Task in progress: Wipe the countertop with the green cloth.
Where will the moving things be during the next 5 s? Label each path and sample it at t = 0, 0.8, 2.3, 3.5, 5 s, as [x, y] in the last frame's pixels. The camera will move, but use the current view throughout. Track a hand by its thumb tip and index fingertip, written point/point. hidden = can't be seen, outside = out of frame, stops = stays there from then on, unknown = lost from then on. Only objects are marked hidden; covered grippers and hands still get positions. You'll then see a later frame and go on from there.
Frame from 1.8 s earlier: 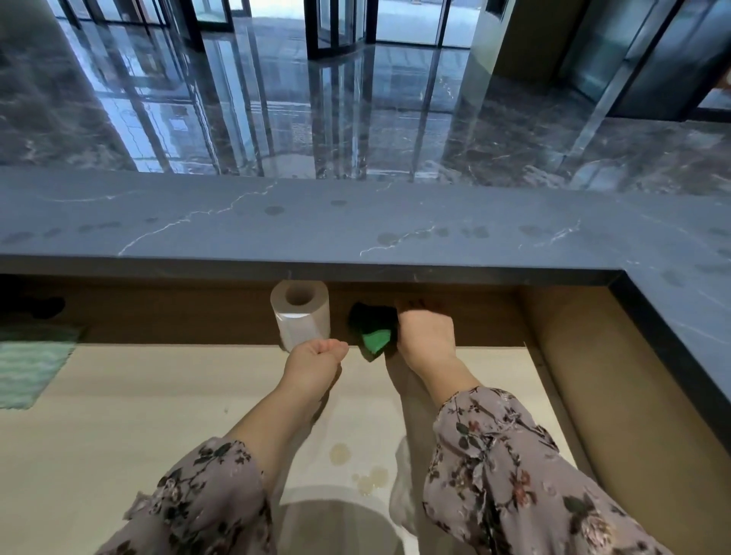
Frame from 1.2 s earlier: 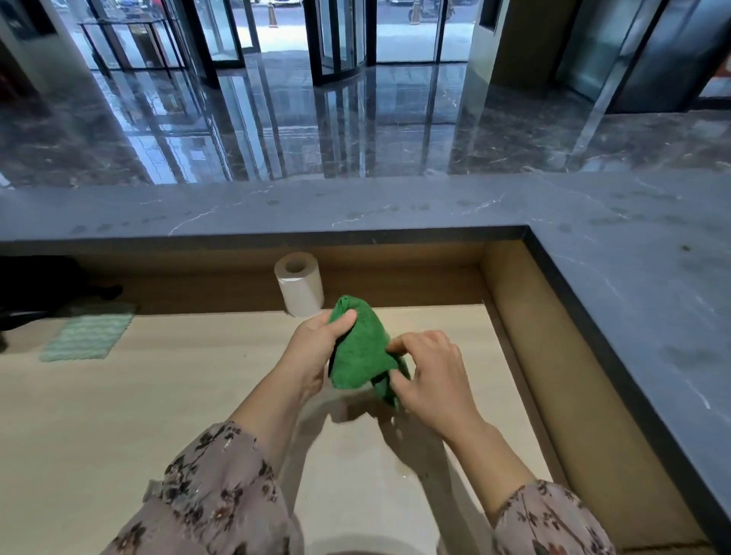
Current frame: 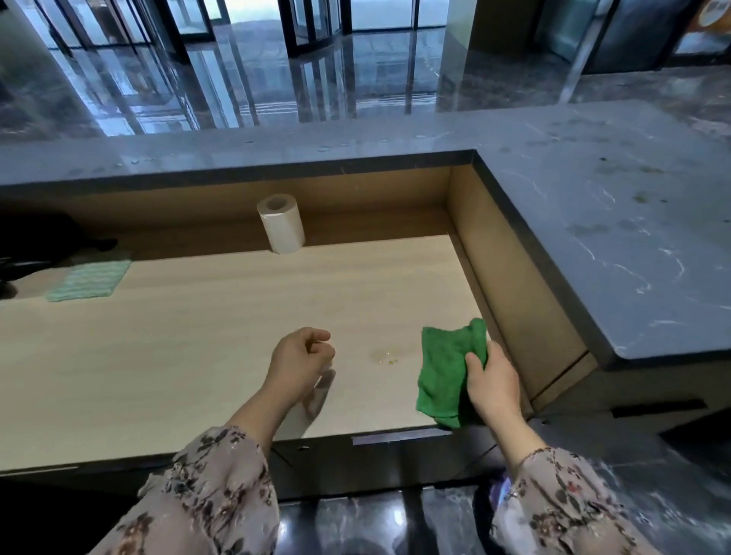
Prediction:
green cloth: [450, 371] [332, 363] [430, 324] [315, 369] [397, 260]
left hand: [328, 351]/[329, 339] [319, 404]/[307, 358] [286, 405]/[278, 353] [258, 370]/[281, 334] [316, 310]/[300, 263]
right hand: [471, 355]/[473, 354] [320, 370]/[326, 336] [409, 315]/[434, 298] [291, 374]/[316, 355] [383, 258]/[393, 243]

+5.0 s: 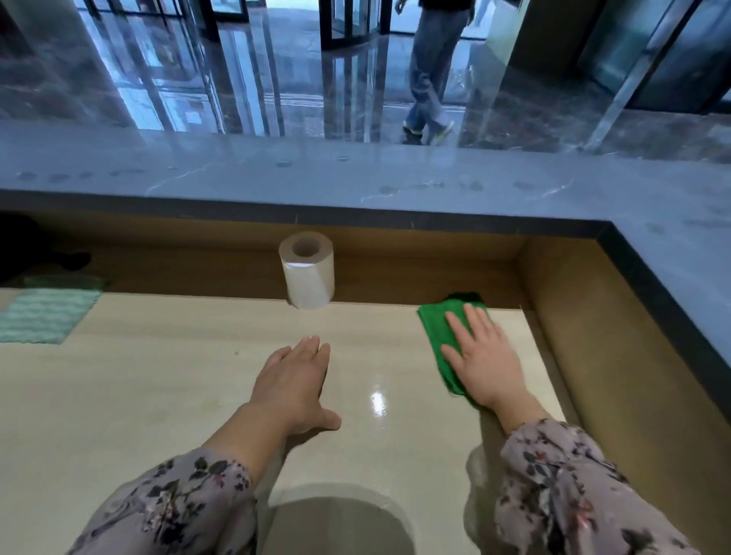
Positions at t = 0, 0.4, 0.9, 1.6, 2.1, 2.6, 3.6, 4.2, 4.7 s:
green cloth: [459, 343] [451, 313] [448, 293] [348, 349] [131, 440] [134, 422] [60, 526] [314, 413] outside
left hand: [346, 414]/[329, 334] [347, 418]/[323, 351] [348, 410]/[324, 329] [210, 444]/[178, 358] outside/[49, 470] outside outside [41, 539]/[42, 488] [88, 506]/[93, 460]
right hand: [444, 343]/[451, 313] [429, 301]/[449, 290] [437, 292]/[444, 268] [323, 343]/[348, 316] [108, 473]/[116, 419] [90, 454]/[100, 403] outside [276, 410]/[304, 371] outside/[183, 553]

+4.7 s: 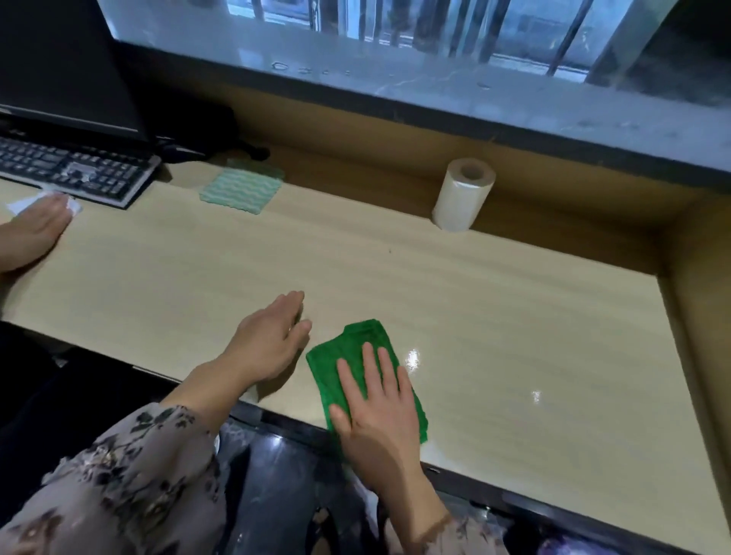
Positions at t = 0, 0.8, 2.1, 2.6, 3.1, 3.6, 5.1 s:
green cloth: [363, 382] [358, 299] [360, 205] [408, 269] [515, 293] [534, 290] [398, 263]
white paper roll: [463, 195] [463, 195] [463, 195] [463, 195] [463, 195] [433, 182] [367, 185]
left hand: [305, 320]/[299, 295] [316, 272]/[311, 246] [317, 249]/[320, 244] [342, 243]/[336, 237] [470, 216]/[430, 182] [457, 172]/[425, 180] [377, 210]/[328, 170]
right hand: [338, 408]/[349, 376] [326, 310]/[339, 291] [339, 207]/[343, 188] [384, 272]/[393, 253] [491, 294]/[501, 275] [506, 281]/[522, 274] [375, 266]/[385, 262]

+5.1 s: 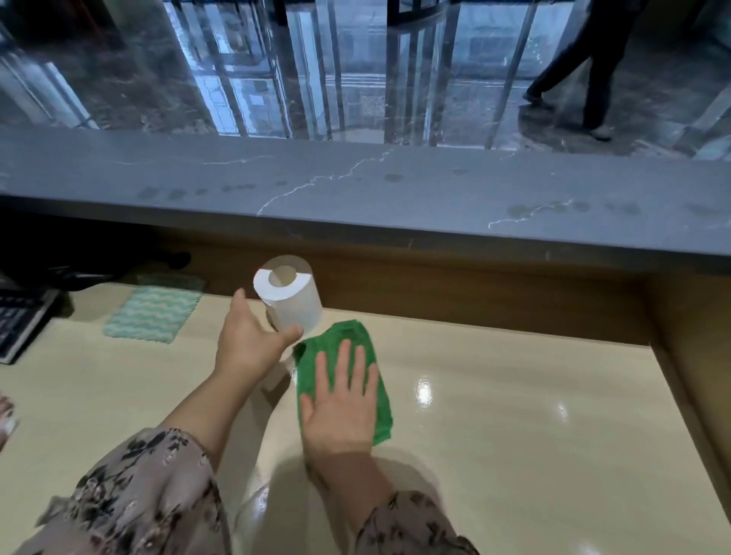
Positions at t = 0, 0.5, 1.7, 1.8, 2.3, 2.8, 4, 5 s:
green cloth: [340, 380] [586, 358] [568, 378] [536, 400] [441, 435] [553, 463] [488, 176] [557, 186]
left hand: [301, 328]/[238, 288] [371, 408]/[338, 377] [363, 423]/[340, 375] [355, 415]/[336, 379] [336, 398]/[329, 387] [342, 407]/[336, 386] [342, 253]/[321, 188] [315, 241]/[325, 216]
right hand: [309, 398]/[328, 377] [557, 349]/[574, 329] [539, 367]/[567, 342] [504, 385]/[533, 359] [422, 437]/[434, 412] [518, 436]/[562, 415] [516, 130]/[504, 107] [550, 171]/[555, 148]

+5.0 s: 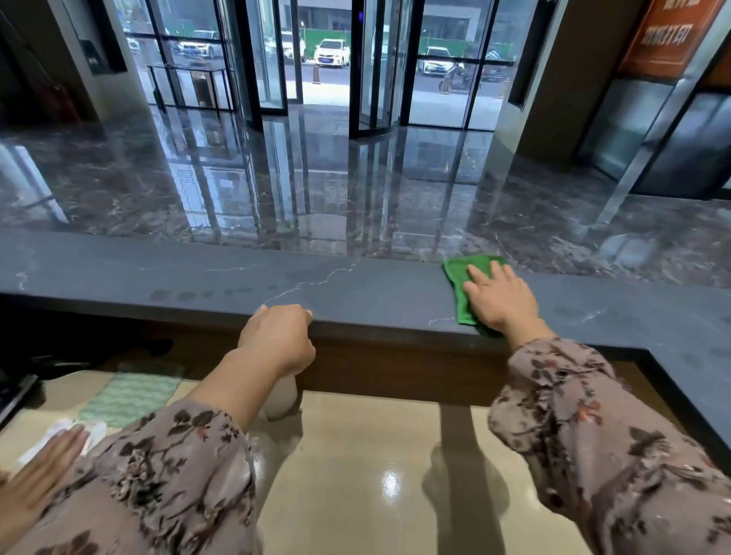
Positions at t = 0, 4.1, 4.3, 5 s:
green cloth: [476, 292] [349, 296] [298, 311] [131, 294]
left hand: [300, 336]/[308, 315] [168, 303]/[184, 305] [140, 329]/[157, 335] unknown
right hand: [469, 283]/[472, 265] [318, 285]/[334, 263] [263, 315]/[269, 277] [130, 322]/[86, 303]

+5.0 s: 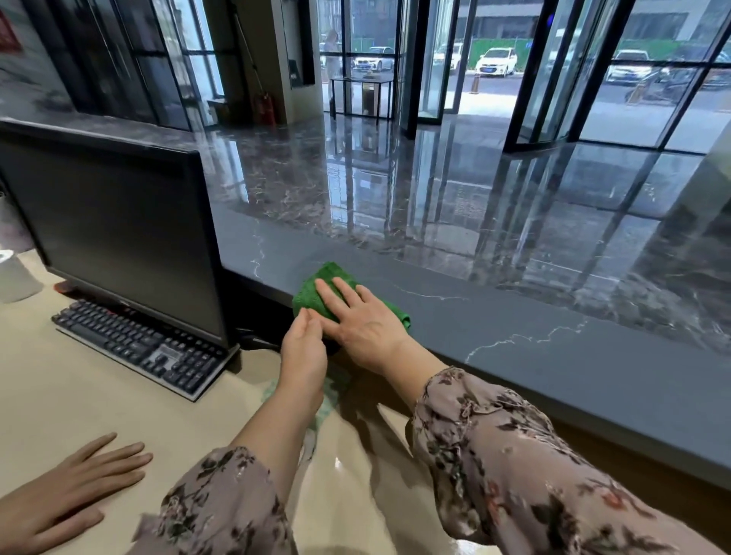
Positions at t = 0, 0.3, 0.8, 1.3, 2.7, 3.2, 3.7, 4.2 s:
green cloth: [340, 303] [382, 319] [538, 378] outside outside outside outside [695, 444]
right hand: [335, 330]/[304, 303] [380, 349]/[347, 322] [557, 420]/[504, 383] outside outside outside outside [661, 450]/[669, 402]

